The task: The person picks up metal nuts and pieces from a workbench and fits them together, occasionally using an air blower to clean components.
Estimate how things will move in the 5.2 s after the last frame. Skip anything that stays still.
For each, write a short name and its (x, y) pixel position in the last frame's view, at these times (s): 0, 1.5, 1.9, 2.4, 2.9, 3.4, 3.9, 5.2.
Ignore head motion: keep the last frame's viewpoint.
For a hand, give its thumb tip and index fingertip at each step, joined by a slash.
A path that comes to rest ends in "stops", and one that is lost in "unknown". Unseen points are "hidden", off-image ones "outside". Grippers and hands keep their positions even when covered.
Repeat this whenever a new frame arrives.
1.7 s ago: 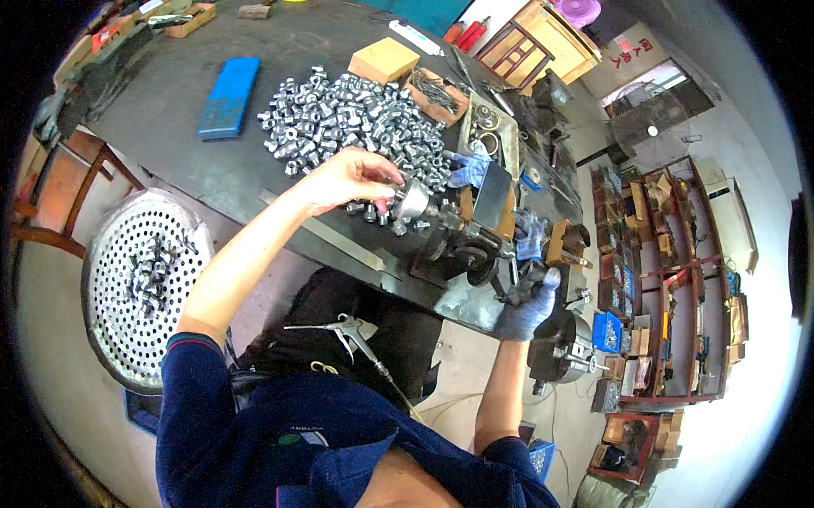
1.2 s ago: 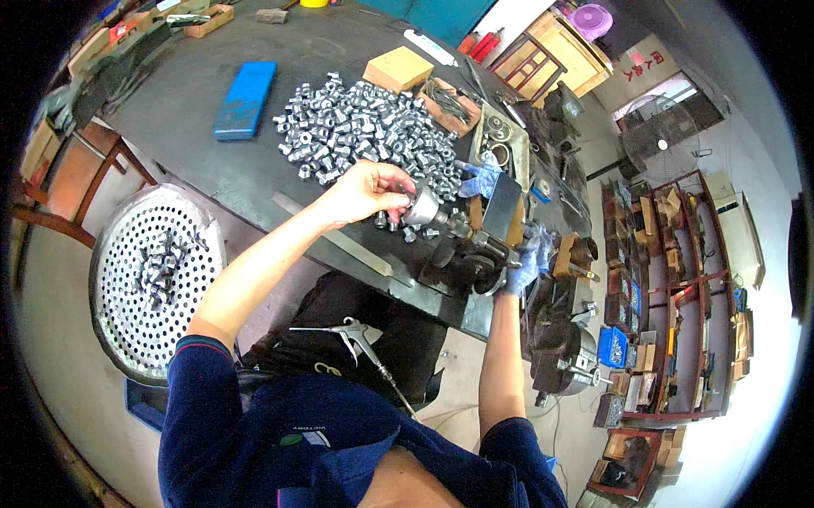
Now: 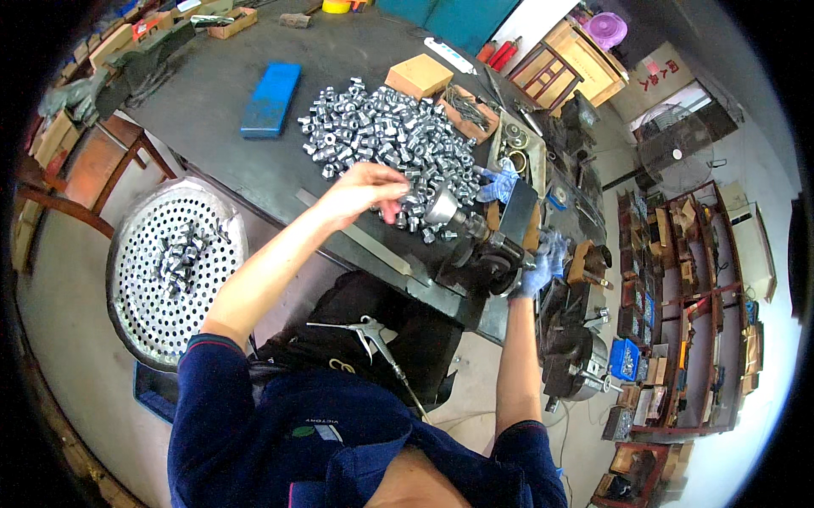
small silver metal fitting: hidden (392, 195) (422, 199) (417, 201) (422, 202) (423, 199) (405, 189) hidden
dark metal crank handle of tapping machine: (534, 264) (510, 299) (511, 301) (551, 271) (518, 278) (553, 263) (521, 272) (510, 297)
left hand: (401, 189)/(403, 191) (385, 201)/(394, 189) (419, 197)/(426, 195) (413, 206)/(425, 194) (422, 209)/(429, 196) (424, 193)/(419, 205) (404, 180)/(392, 202) (368, 189)/(359, 186)
right hand: (541, 250)/(535, 247) (537, 281)/(525, 282) (540, 286)/(524, 292) (585, 255)/(567, 257) (531, 257)/(522, 248) (580, 248)/(563, 250) (539, 257)/(531, 252) (533, 282)/(525, 276)

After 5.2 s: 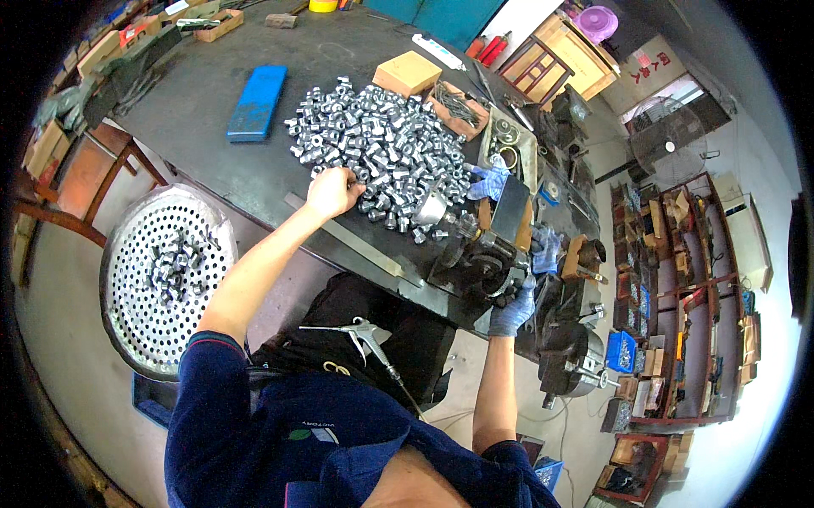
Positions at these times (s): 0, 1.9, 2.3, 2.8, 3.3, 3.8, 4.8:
small silver metal fitting: (352, 184) (416, 200) (419, 197) (414, 200) (253, 243) hidden hidden
dark metal crank handle of tapping machine: (506, 295) (515, 275) (524, 264) (538, 301) (542, 246) (508, 300) (508, 298)
left hand: (359, 188)/(351, 185) (413, 210)/(420, 195) (418, 197)/(420, 195) (417, 194)/(417, 199) (249, 239)/(250, 238) (319, 216)/(318, 197) (412, 199)/(419, 196)
right hand: (530, 279)/(521, 273) (525, 260)/(521, 252) (532, 248)/(526, 245) (566, 286)/(552, 276) (566, 234)/(556, 233) (535, 284)/(523, 289) (535, 282)/(521, 287)

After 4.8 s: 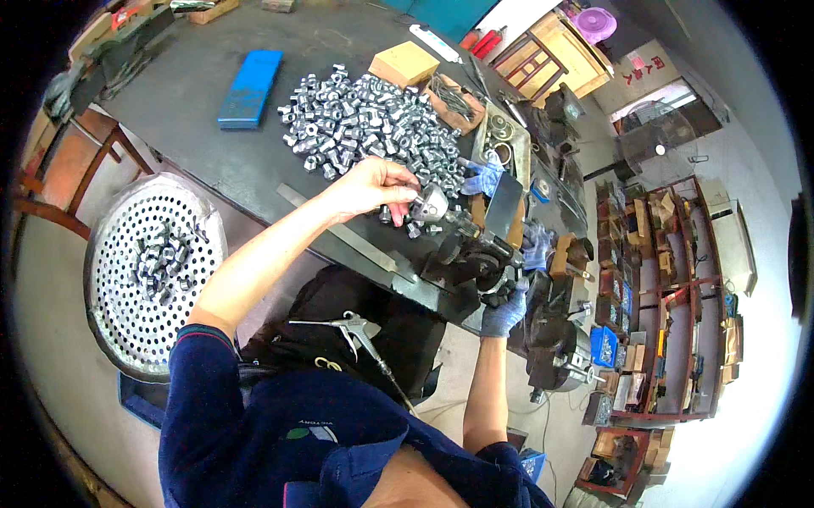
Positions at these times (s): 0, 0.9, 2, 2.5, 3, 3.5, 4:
small silver metal fitting: (415, 196) (415, 197) (416, 197) (415, 191) (411, 193) (242, 228) hidden
dark metal crank handle of tapping machine: (499, 295) (517, 302) (501, 287) (518, 255) (516, 305) (538, 256) (500, 284)
left hand: (412, 195)/(418, 193) (416, 191)/(419, 193) (413, 198)/(418, 191) (415, 190)/(416, 189) (414, 185)/(414, 190) (242, 220)/(243, 220) (282, 210)/(276, 189)
right hand: (526, 281)/(512, 285) (545, 285)/(533, 282) (523, 270)/(511, 267) (527, 242)/(522, 238) (547, 288)/(529, 290) (565, 243)/(553, 241) (518, 273)/(511, 269)

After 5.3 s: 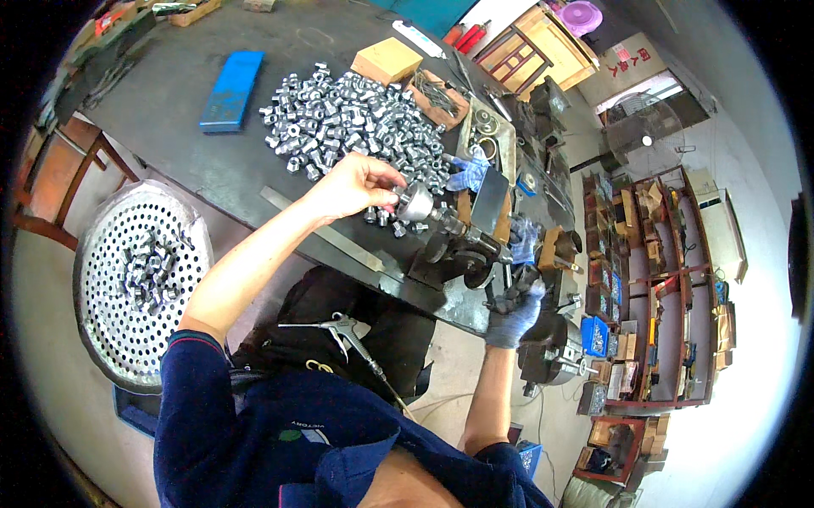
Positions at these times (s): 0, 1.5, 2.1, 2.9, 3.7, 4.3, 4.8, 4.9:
small silver metal fitting: (398, 193) (395, 190) (203, 231) hidden hidden hidden hidden hidden
small silver metal fitting: hidden hidden hidden (330, 177) (403, 194) stops
dark metal crank handle of tapping machine: (506, 301) (515, 297) (528, 265) (487, 285) (488, 288) (496, 302) (513, 297) (524, 284)
left hand: (395, 200)/(404, 189) (396, 186)/(395, 192) (198, 224)/(201, 227) (326, 192)/(332, 179) (401, 194)/(405, 191) stops
right hand: (543, 283)/(523, 288) (546, 284)/(532, 284) (561, 251)/(545, 249) (511, 268)/(499, 267) (515, 274)/(502, 276) (526, 283)/(511, 284) (546, 278)/(529, 281) (558, 266)/(540, 269)

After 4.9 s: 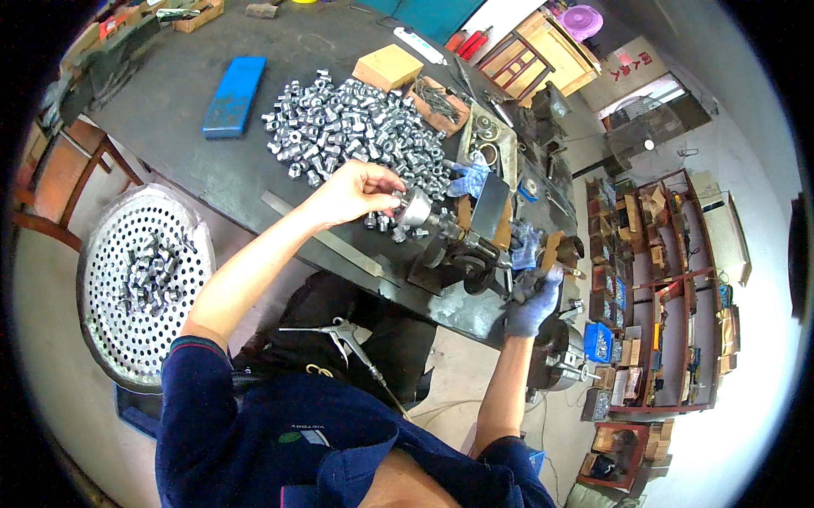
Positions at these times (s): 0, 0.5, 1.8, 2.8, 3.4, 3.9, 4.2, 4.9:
small silver metal fitting: (399, 197) (405, 200) (360, 205) hidden hidden hidden hidden hidden
small silver metal fitting: hidden hidden hidden (346, 194) (399, 199) stops
dark metal crank handle of tapping machine: (525, 290) (499, 267) (520, 256) (489, 293) (490, 295) (501, 308) (493, 303) (502, 306)
left hand: (397, 202)/(404, 193) (401, 203)/(406, 197) (352, 204)/(353, 205) (344, 213)/(349, 204) (395, 198)/(399, 191) (397, 200)/(398, 198) (398, 199)/(399, 198) (398, 193)/(399, 198)
right hand: (559, 271)/(541, 275) (513, 251)/(505, 247) (533, 239)/(528, 231) (511, 278)/(502, 273) (515, 281)/(505, 276) (528, 289)/(518, 287) (522, 286)/(507, 290) (530, 287)/(521, 281)

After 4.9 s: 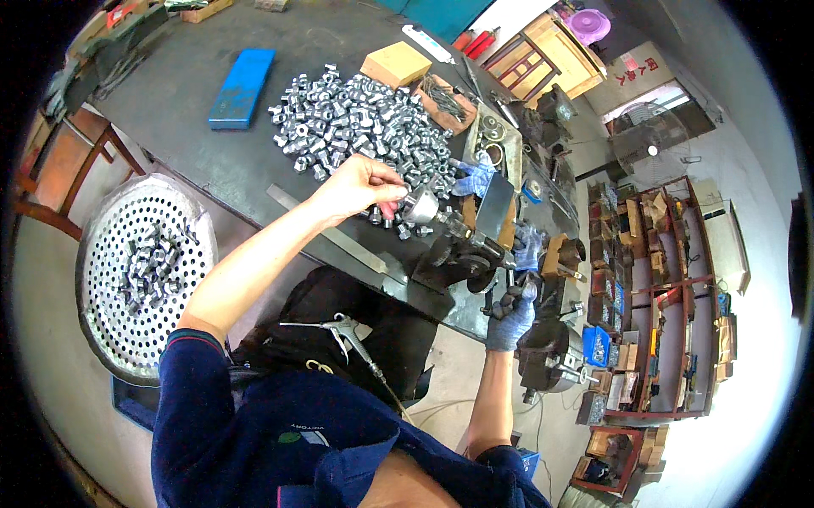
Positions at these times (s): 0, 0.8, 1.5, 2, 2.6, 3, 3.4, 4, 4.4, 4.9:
small silver metal fitting: (406, 197) (405, 194) (408, 196) (406, 197) (409, 196) (409, 196) (405, 196) (331, 197) (136, 268) hidden
dark metal crank handle of tapping machine: (504, 306) (505, 303) (505, 306) (533, 282) (496, 278) (496, 275) (535, 271) (524, 250) (506, 311) (489, 289)
left hand: (405, 190)/(405, 195) (406, 189)/(405, 194) (407, 193)/(407, 196) (400, 206)/(412, 191) (403, 209)/(413, 190) (407, 202)/(410, 194) (403, 193)/(403, 196) (325, 193)/(325, 193) (142, 264)/(136, 258) (350, 193)/(342, 180)
right hand: (532, 288)/(524, 282) (533, 289)/(525, 280) (535, 288)/(517, 292) (569, 264)/(550, 263) (512, 261)/(505, 252) (510, 257)/(505, 249) (566, 259)/(547, 259) (538, 237)/(533, 235) (539, 297)/(521, 298) (514, 273)/(504, 270)

